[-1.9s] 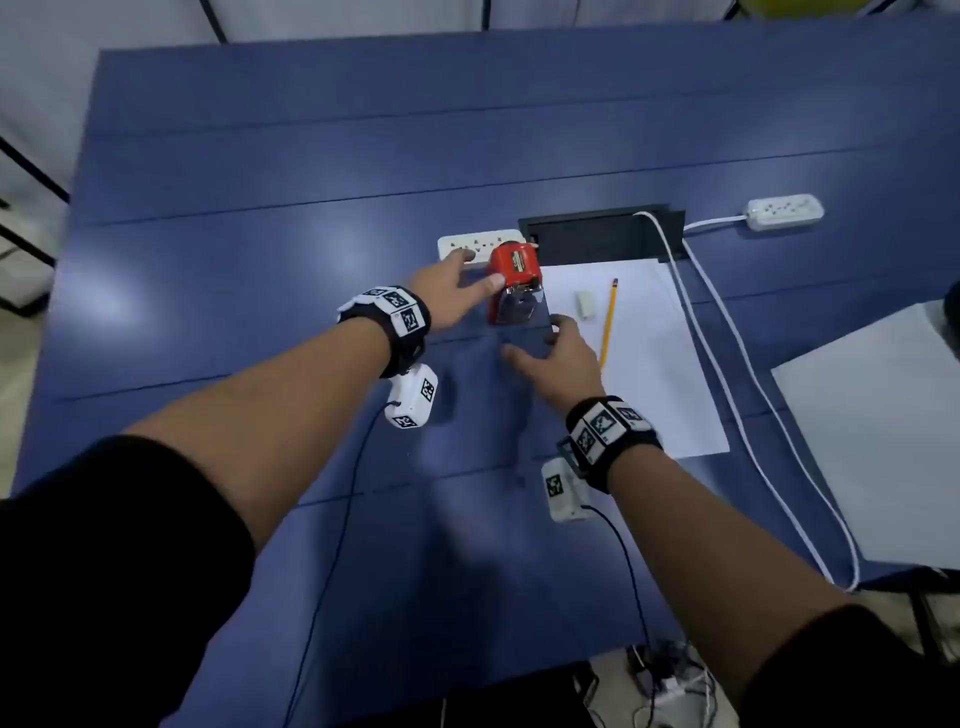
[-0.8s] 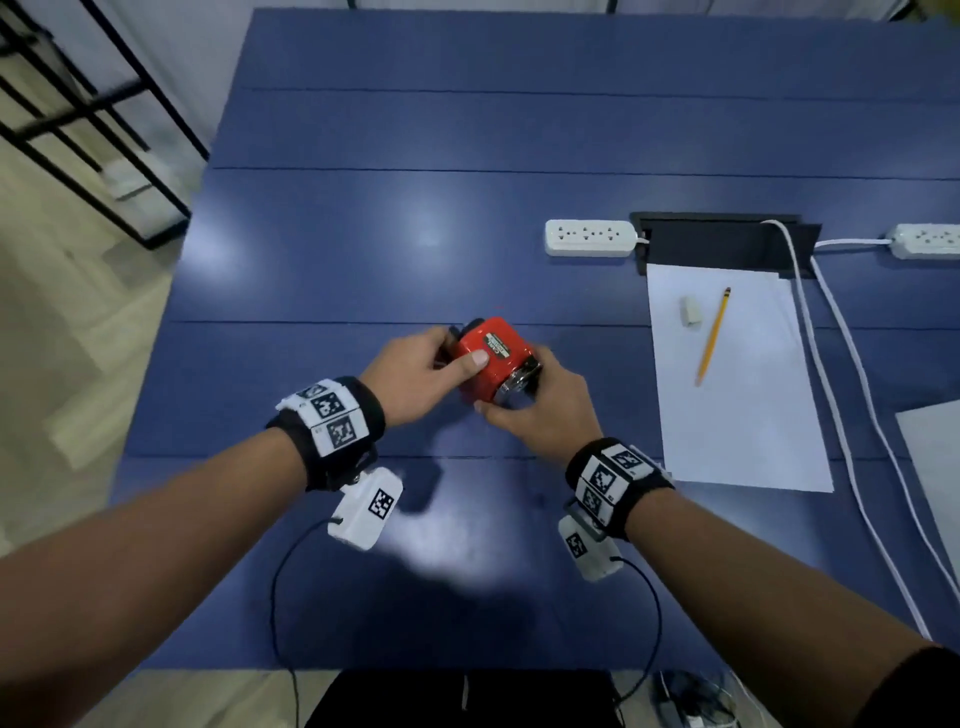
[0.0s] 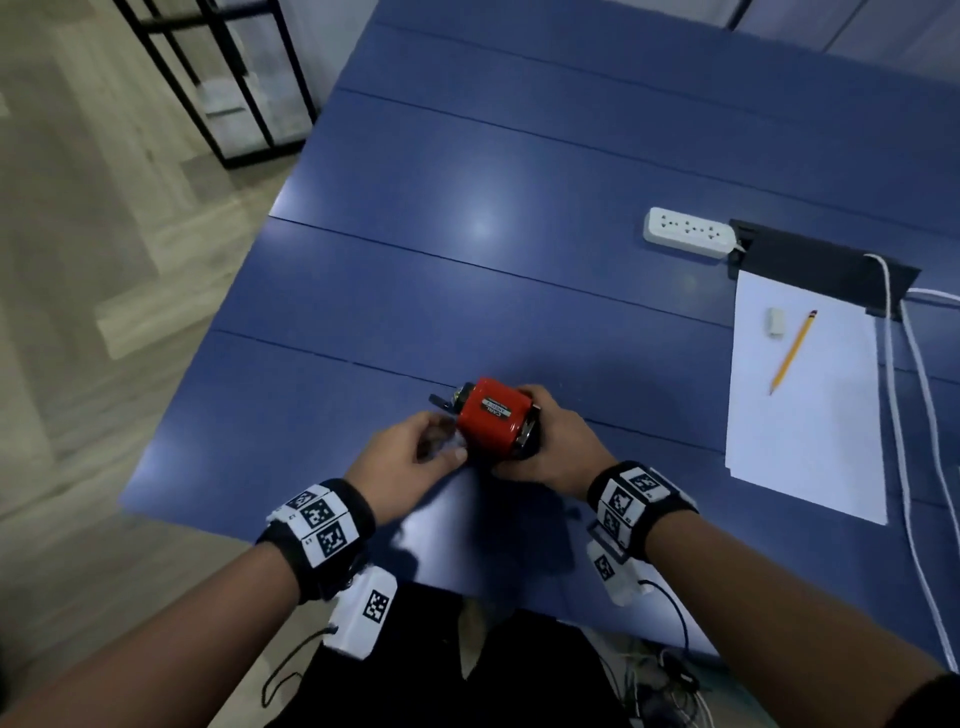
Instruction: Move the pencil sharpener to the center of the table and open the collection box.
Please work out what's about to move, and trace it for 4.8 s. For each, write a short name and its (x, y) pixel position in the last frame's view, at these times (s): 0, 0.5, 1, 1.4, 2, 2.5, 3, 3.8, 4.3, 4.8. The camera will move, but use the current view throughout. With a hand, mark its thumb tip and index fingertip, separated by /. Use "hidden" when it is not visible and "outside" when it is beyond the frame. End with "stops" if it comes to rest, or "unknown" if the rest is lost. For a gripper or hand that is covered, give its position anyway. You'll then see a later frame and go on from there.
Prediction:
red pencil sharpener: (497, 417) (476, 423) (474, 424) (475, 426) (475, 428) (481, 434) (481, 440) (481, 437) (482, 437) (476, 429)
clear plastic collection box: hidden hidden (505, 454) (509, 453) (510, 449) (507, 458) (511, 453) (514, 458) (537, 490) (547, 524)
left hand: (468, 455)/(458, 427) (465, 464)/(455, 436) (454, 470)/(451, 437) (460, 466)/(444, 439) (452, 461)/(444, 446) (478, 482)/(490, 402) (478, 474)/(486, 405) (477, 470)/(488, 401) (473, 473)/(485, 402) (524, 590)/(524, 514)
right hand: (494, 473)/(508, 397) (485, 474)/(485, 412) (499, 485)/(507, 416) (487, 488)/(502, 421) (482, 483)/(498, 424) (488, 475)/(505, 416) (501, 474)/(523, 426) (503, 475)/(523, 427) (536, 518)/(560, 467) (546, 558)/(580, 464)

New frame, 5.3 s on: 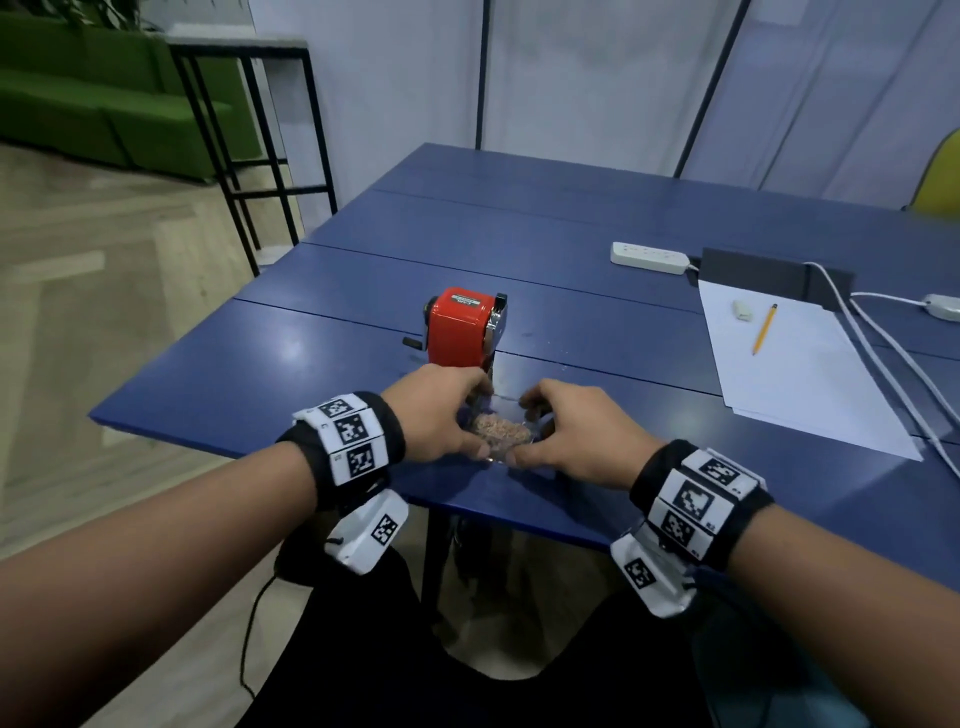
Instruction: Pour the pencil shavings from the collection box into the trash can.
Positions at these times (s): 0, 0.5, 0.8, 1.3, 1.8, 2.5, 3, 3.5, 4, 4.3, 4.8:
clear plastic collection box: (501, 428) (466, 433) (413, 451) (232, 521) (231, 537) (317, 528) (340, 536) (320, 558) stops
left hand: (486, 453)/(488, 391) (452, 469)/(454, 390) (396, 485)/(397, 415) (201, 566)/(214, 479) (214, 577)/(219, 509) (298, 570)/(295, 520) (317, 586)/(274, 578) (286, 608)/(246, 607) (295, 614)/(250, 589) stops
right hand: (504, 458)/(524, 405) (475, 472)/(490, 403) (420, 488)/(437, 420) (273, 505)/(269, 521) (255, 529)/(254, 538) (326, 522)/(328, 525) (349, 532)/(357, 533) (326, 558)/(342, 549) (334, 569)/(347, 545) (326, 570)/(339, 544) (326, 578)/(337, 551)

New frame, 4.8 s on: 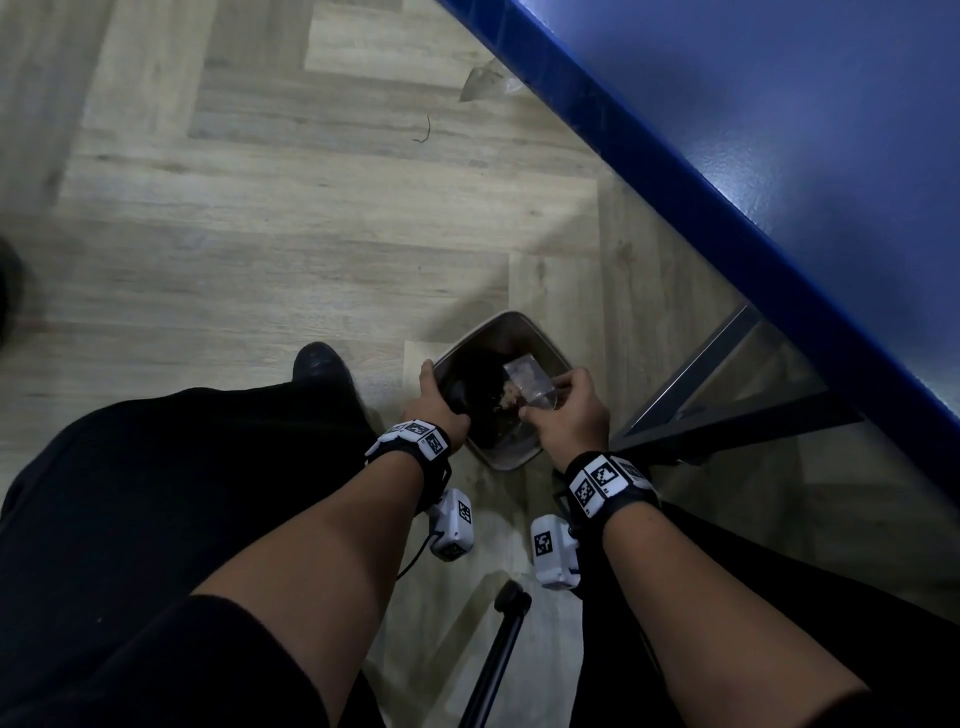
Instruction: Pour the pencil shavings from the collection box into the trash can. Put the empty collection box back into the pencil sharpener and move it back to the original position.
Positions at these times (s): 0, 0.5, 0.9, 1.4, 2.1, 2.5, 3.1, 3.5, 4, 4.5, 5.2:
clear plastic collection box: (531, 380) (513, 395) (518, 394) (519, 389) (530, 378) (519, 393) hidden hidden hidden outside outside
left hand: (464, 421)/(423, 359) (466, 416)/(423, 360) (457, 417)/(424, 361) (459, 416)/(423, 361) (495, 376)/(497, 300) (487, 453)/(512, 332) unknown
right hand: (521, 414)/(549, 391) (517, 425)/(534, 398) (526, 426)/(539, 397) (527, 424)/(537, 393) (552, 360)/(547, 374) (553, 371)/(532, 382) unknown

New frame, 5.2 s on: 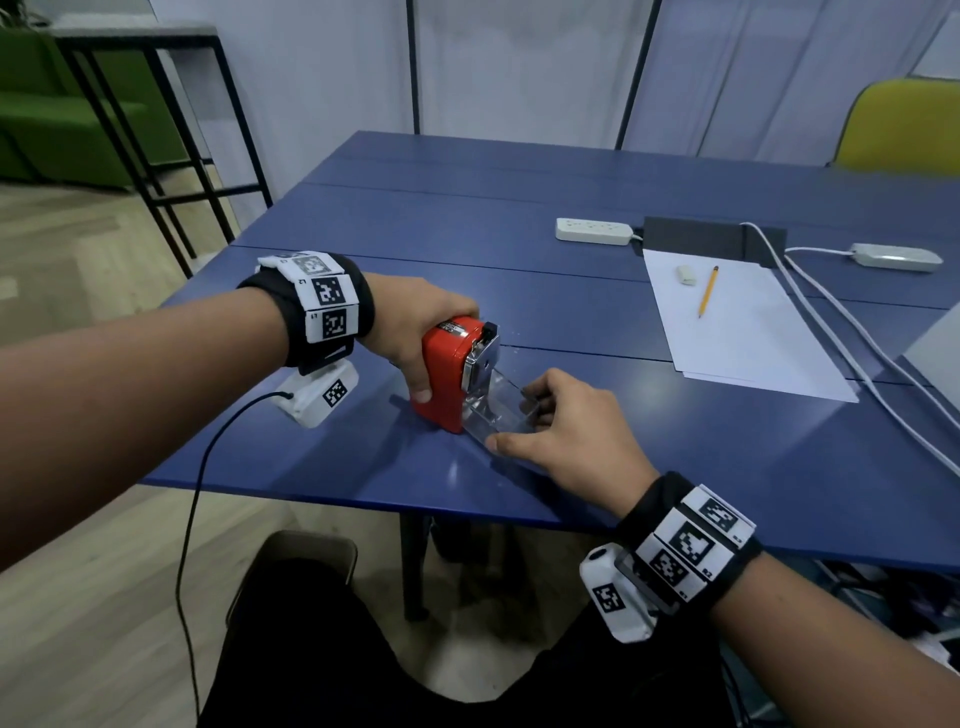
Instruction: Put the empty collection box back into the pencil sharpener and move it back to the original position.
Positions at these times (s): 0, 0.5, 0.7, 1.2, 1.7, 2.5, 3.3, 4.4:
clear plastic collection box: (501, 413) (500, 408) (494, 402) (498, 407) (481, 412) (477, 402) (475, 393) (470, 398)
left hand: (427, 405)/(463, 342) (426, 406)/(466, 342) (427, 407)/(466, 344) (478, 395)/(465, 301) (472, 378)/(474, 303) (467, 385)/(472, 301) (426, 392)/(468, 305) (447, 448)/(409, 408)
right hand: (486, 444)/(523, 406) (494, 440)/(518, 397) (483, 434)/(510, 392) (516, 433)/(515, 375) (500, 415)/(510, 393) (491, 413)/(507, 371) (472, 401)/(486, 366) (432, 383)/(491, 337)

